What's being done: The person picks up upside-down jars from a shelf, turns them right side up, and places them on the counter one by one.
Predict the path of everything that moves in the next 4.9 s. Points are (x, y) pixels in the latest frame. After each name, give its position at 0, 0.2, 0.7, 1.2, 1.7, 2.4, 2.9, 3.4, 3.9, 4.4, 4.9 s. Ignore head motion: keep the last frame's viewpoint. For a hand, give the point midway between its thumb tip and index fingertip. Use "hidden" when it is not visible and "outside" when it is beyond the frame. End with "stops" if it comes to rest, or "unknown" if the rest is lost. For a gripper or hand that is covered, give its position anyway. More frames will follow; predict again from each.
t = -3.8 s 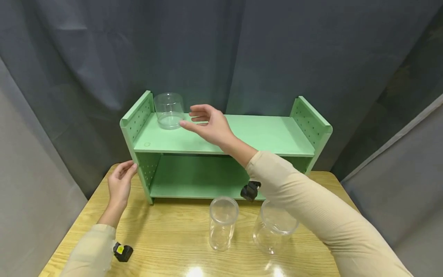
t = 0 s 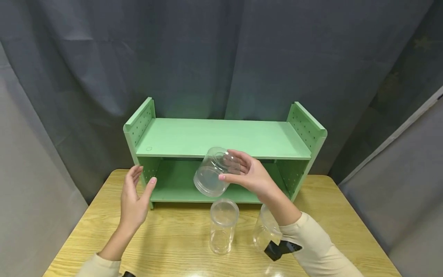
short clear plastic jar with lid: hidden (213, 173) (206, 185) (203, 190) (210, 204) (211, 191) (207, 191) (199, 193) (178, 197) (176, 217) (183, 224)

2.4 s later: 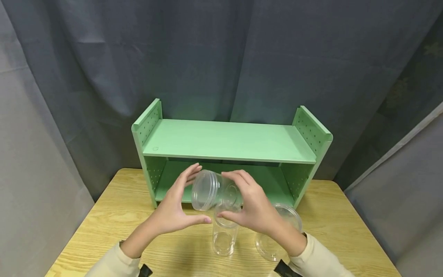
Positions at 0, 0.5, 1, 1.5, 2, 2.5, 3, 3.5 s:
short clear plastic jar with lid: (215, 192) (211, 191) (204, 193) (182, 197) (180, 217) (187, 223) (188, 226) (185, 234)
left hand: (213, 190) (208, 183) (203, 186) (185, 192) (184, 210) (191, 215) (193, 217) (191, 226)
right hand: (225, 193) (224, 192) (233, 197) (289, 191) (320, 177) (319, 170) (317, 171) (317, 173)

